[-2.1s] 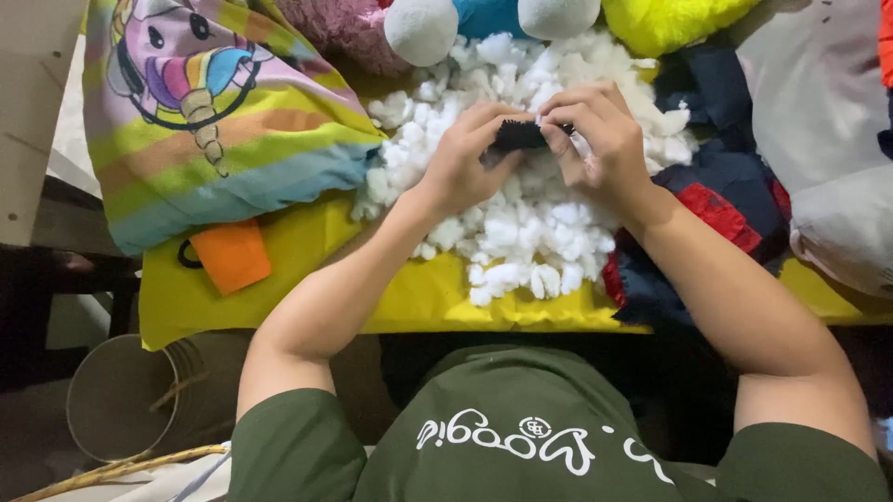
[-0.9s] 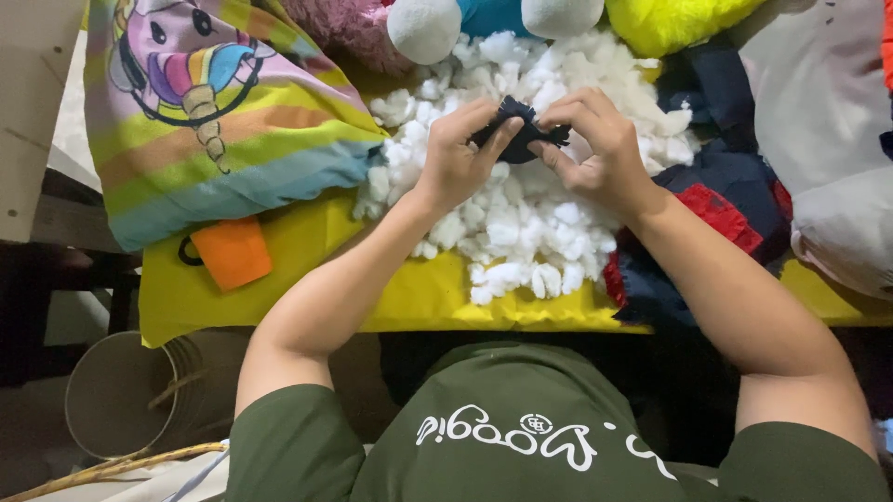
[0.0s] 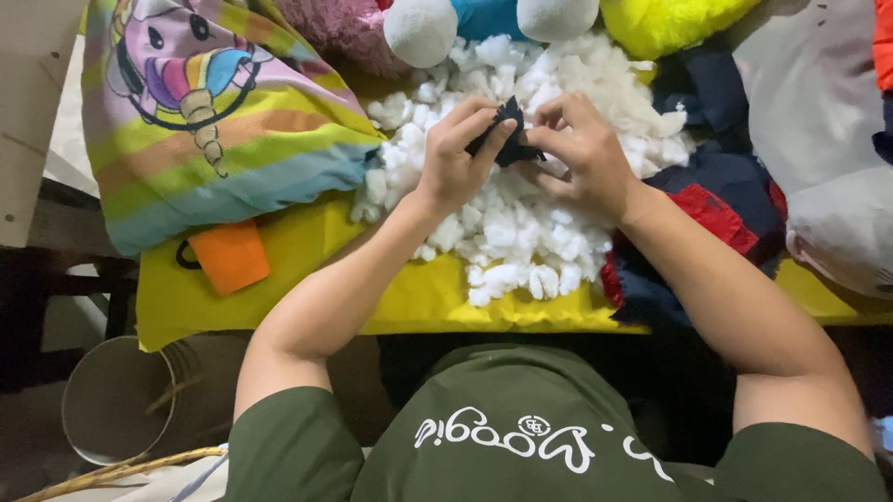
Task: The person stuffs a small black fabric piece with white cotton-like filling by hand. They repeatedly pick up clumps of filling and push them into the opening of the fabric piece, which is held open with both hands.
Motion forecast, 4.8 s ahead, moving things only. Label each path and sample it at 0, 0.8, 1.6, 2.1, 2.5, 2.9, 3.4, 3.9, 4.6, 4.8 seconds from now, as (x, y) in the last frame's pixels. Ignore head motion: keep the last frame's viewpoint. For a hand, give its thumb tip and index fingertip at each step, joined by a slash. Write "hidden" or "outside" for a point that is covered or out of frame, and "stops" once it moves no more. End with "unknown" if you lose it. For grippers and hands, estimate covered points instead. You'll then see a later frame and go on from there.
left hand: (510, 124)/(507, 126) (517, 131)/(511, 129) (520, 130)/(516, 137) (515, 126)/(515, 105) (527, 131)/(509, 137) (523, 139)/(516, 114) (522, 123)/(521, 122) (522, 131)/(525, 118) (520, 126)/(515, 116) (526, 137)/(521, 117)
right hand: (513, 164)/(516, 141) (528, 149)/(534, 137) (525, 146)/(535, 139) (535, 135)/(547, 125) (541, 128)/(553, 121) (531, 148)/(547, 108) (533, 140)/(538, 127) (535, 139)/(535, 130) (535, 138)/(544, 127) (541, 132)/(549, 123)

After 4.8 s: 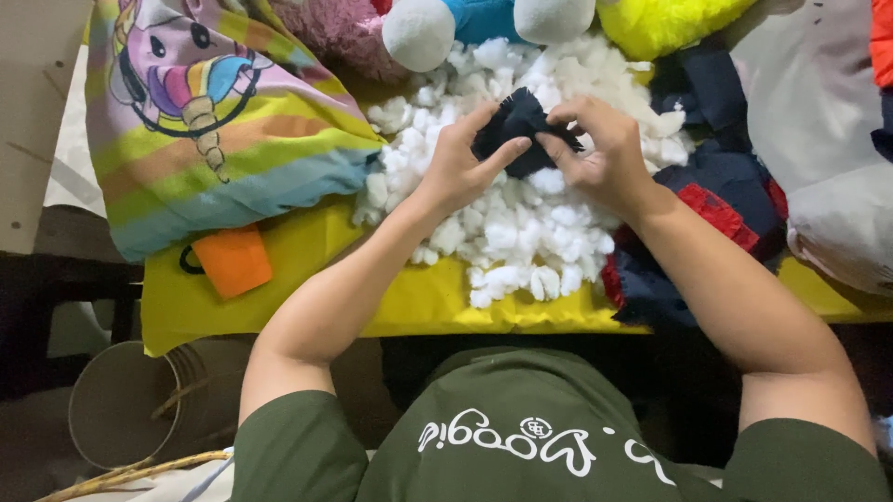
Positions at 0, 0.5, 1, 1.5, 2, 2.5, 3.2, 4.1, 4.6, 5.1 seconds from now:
small black fabric piece: (523, 132) (508, 121) (494, 114) (513, 133) (520, 149) (523, 151) (522, 152) (522, 154) (507, 145) (506, 149)
small clump of white filling: hidden hidden (548, 126) (581, 86) (550, 110) (551, 122) (550, 129) (551, 125) (541, 133) (532, 141)
left hand: (525, 140)/(521, 120) (501, 120)/(493, 106) (493, 109)/(485, 91) (524, 144)/(507, 123) (522, 158)/(537, 119) (522, 156)/(543, 115) (528, 155)/(545, 124) (525, 160)/(544, 126) (528, 157)/(527, 120) (531, 162)/(530, 129)
right hand: (541, 134)/(549, 126) (583, 80)/(614, 15) (543, 135)/(557, 113) (584, 91)/(581, 77) (574, 119)/(551, 114) (577, 121)/(557, 128) (575, 131)/(564, 131) (552, 126)/(560, 119) (546, 131)/(545, 125) (554, 150)/(538, 144)

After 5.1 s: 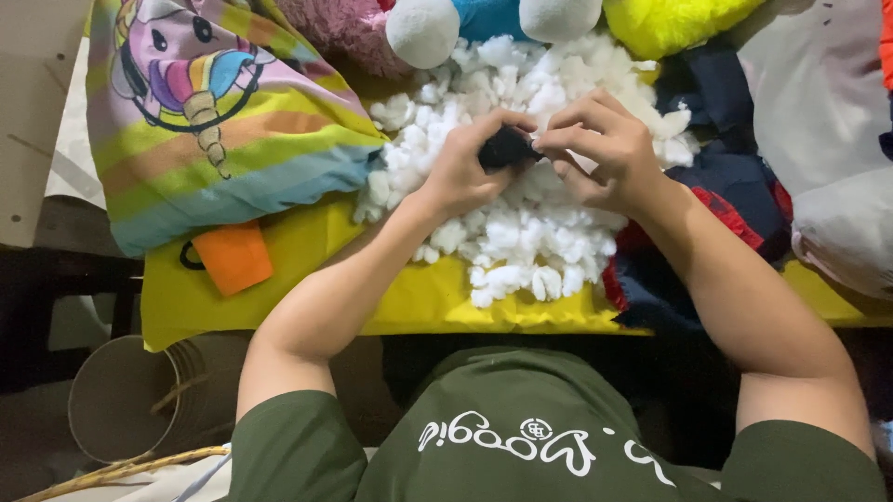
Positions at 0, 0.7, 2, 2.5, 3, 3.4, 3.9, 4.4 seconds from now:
left hand: (534, 161)/(532, 128) (523, 164)/(531, 135) (528, 150)/(522, 124) (513, 125)/(516, 126) (518, 125)/(522, 120) (514, 125)/(520, 120) (530, 139)/(526, 122) (528, 138)/(523, 122)
right hand: (557, 149)/(540, 143) (534, 157)/(535, 147) (535, 136)/(541, 133) (530, 155)/(531, 148) (516, 157)/(521, 155) (535, 143)/(528, 141) (531, 138)/(525, 137) (534, 138)/(528, 133)

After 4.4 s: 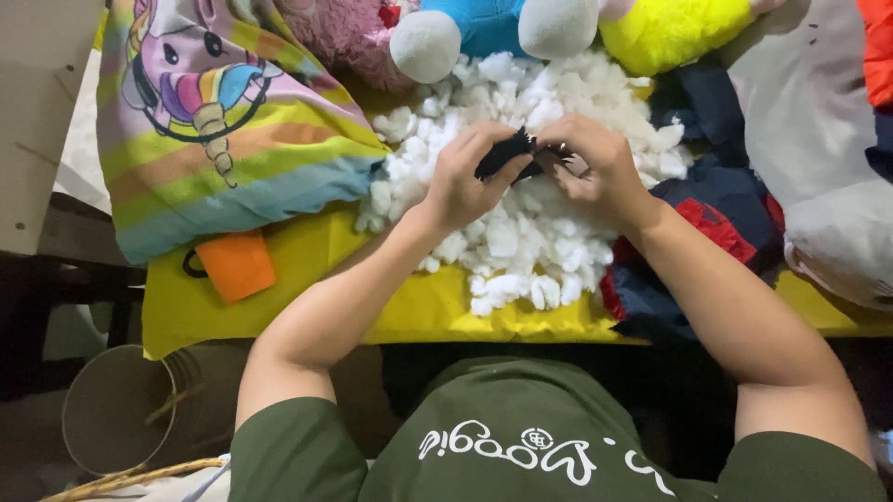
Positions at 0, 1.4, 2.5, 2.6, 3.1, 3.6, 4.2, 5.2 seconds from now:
left hand: (527, 151)/(522, 135) (522, 150)/(518, 136) (524, 154)/(518, 133) (526, 154)/(518, 131) (523, 151)/(511, 157) (521, 145)/(518, 150) (516, 142)/(512, 151) (516, 140)/(509, 151)
right hand: (533, 151)/(527, 146) (543, 155)/(530, 156) (540, 152)/(538, 152) (539, 153)/(542, 152) (538, 153)/(533, 152) (527, 156)/(534, 155) (528, 151)/(532, 148) (538, 146)/(548, 148)

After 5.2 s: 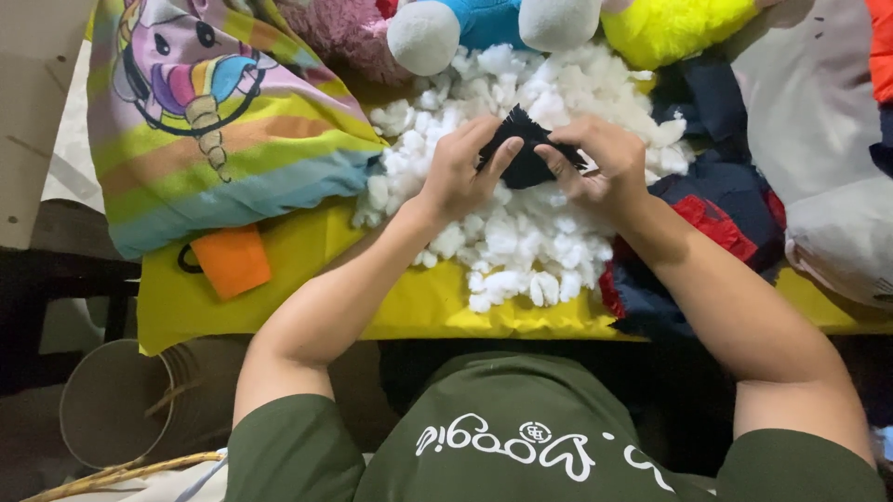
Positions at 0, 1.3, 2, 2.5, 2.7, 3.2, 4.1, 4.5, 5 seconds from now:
small black fabric piece: (523, 148) (531, 141) (532, 140) (531, 141) (530, 143) (526, 136) (531, 134) (530, 125) (615, 80)
left hand: (515, 135)/(509, 146) (509, 138)/(534, 138) (520, 141)/(516, 139) (522, 140)/(516, 136) (521, 143)/(515, 138) (512, 137)/(507, 131) (522, 147)/(518, 133) (517, 140)/(505, 129) (514, 119)/(514, 91)
right hand: (538, 141)/(548, 143) (549, 128)/(542, 137) (565, 156)/(570, 128) (630, 211)/(637, 162) (722, 127)/(720, 95) (673, 102)/(622, 76) (544, 155)/(538, 126) (540, 143)/(539, 116) (607, 98)/(620, 74)

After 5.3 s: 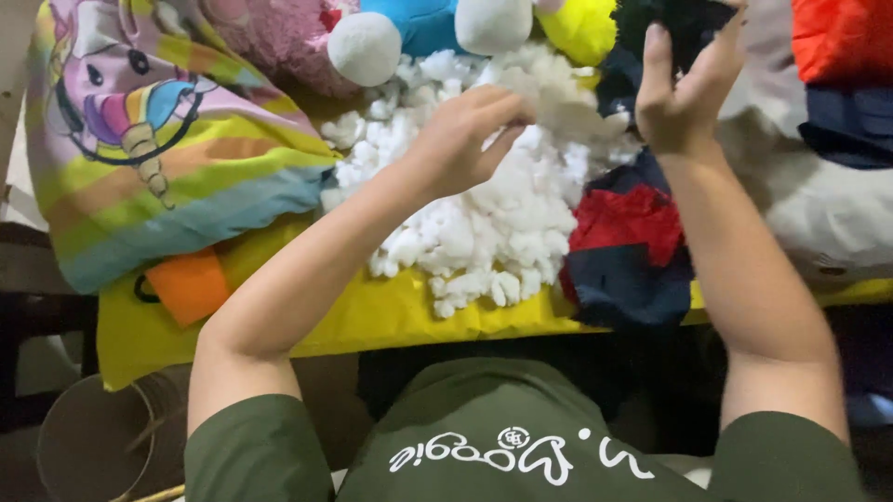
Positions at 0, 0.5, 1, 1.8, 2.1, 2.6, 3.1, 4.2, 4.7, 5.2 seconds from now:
small black fabric piece: (673, 31) (702, 37) (694, 43) (676, 47) (680, 47) (674, 54) (670, 53) (525, 128) (545, 131) (528, 141)
left hand: (521, 127)/(524, 126) (596, 135)/(603, 141) (555, 114)/(568, 92) (473, 124)/(488, 123) (561, 106)/(577, 96) (577, 84)/(558, 93) (572, 105)/(574, 93) (480, 147)/(478, 143) (492, 149)/(489, 128) (466, 133)/(464, 134)
right hand: (662, 27)/outside (689, 36)/(705, 10) (681, 44)/(695, 24) (665, 50)/(668, 33) (668, 51)/(673, 26) (661, 52)/(668, 42) (656, 55)/(664, 31) (495, 136)/(502, 116) (511, 125)/(541, 123) (498, 129)/(520, 135)

